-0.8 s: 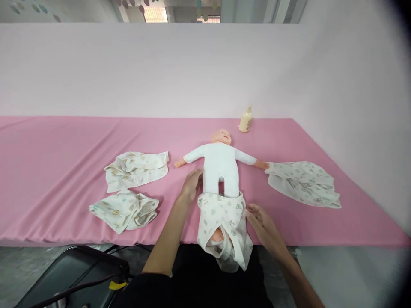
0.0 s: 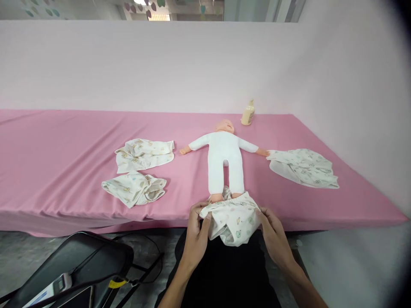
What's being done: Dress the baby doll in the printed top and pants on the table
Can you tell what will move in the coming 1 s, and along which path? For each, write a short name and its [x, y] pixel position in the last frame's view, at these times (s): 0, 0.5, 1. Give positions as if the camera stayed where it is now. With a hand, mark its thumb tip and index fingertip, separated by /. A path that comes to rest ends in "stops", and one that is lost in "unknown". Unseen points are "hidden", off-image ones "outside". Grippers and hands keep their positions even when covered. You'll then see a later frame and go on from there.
green-print baby pants: [231, 218] [229, 241] [238, 307]
left hand: [208, 215]/[209, 209] [209, 230]/[207, 233] outside
right hand: [258, 211]/[254, 217] [262, 235]/[260, 244] [272, 273]/[262, 275]

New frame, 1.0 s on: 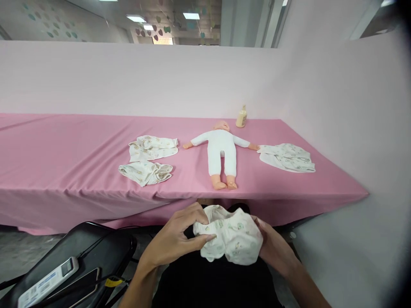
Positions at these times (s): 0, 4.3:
left hand: [211, 235]/[205, 230] [207, 162]/[205, 159]

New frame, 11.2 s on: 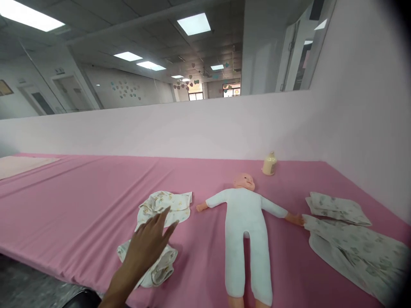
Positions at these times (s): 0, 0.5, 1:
yellow-print baby top: [165, 206] [172, 207] [197, 191]
left hand: [174, 219]/[170, 208] [166, 198]/[158, 202] [188, 164]/[184, 158]

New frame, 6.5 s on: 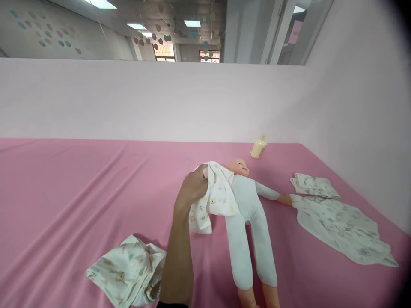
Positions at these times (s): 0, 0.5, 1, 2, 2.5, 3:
yellow-print baby top: [213, 194] [205, 208] [265, 226] [263, 204] [238, 241] [188, 228]
left hand: [210, 180]/[211, 167] [186, 162]/[185, 153] [250, 217]/[281, 194] [205, 177]/[213, 170] [120, 202]/[123, 193] [127, 183]/[124, 183]

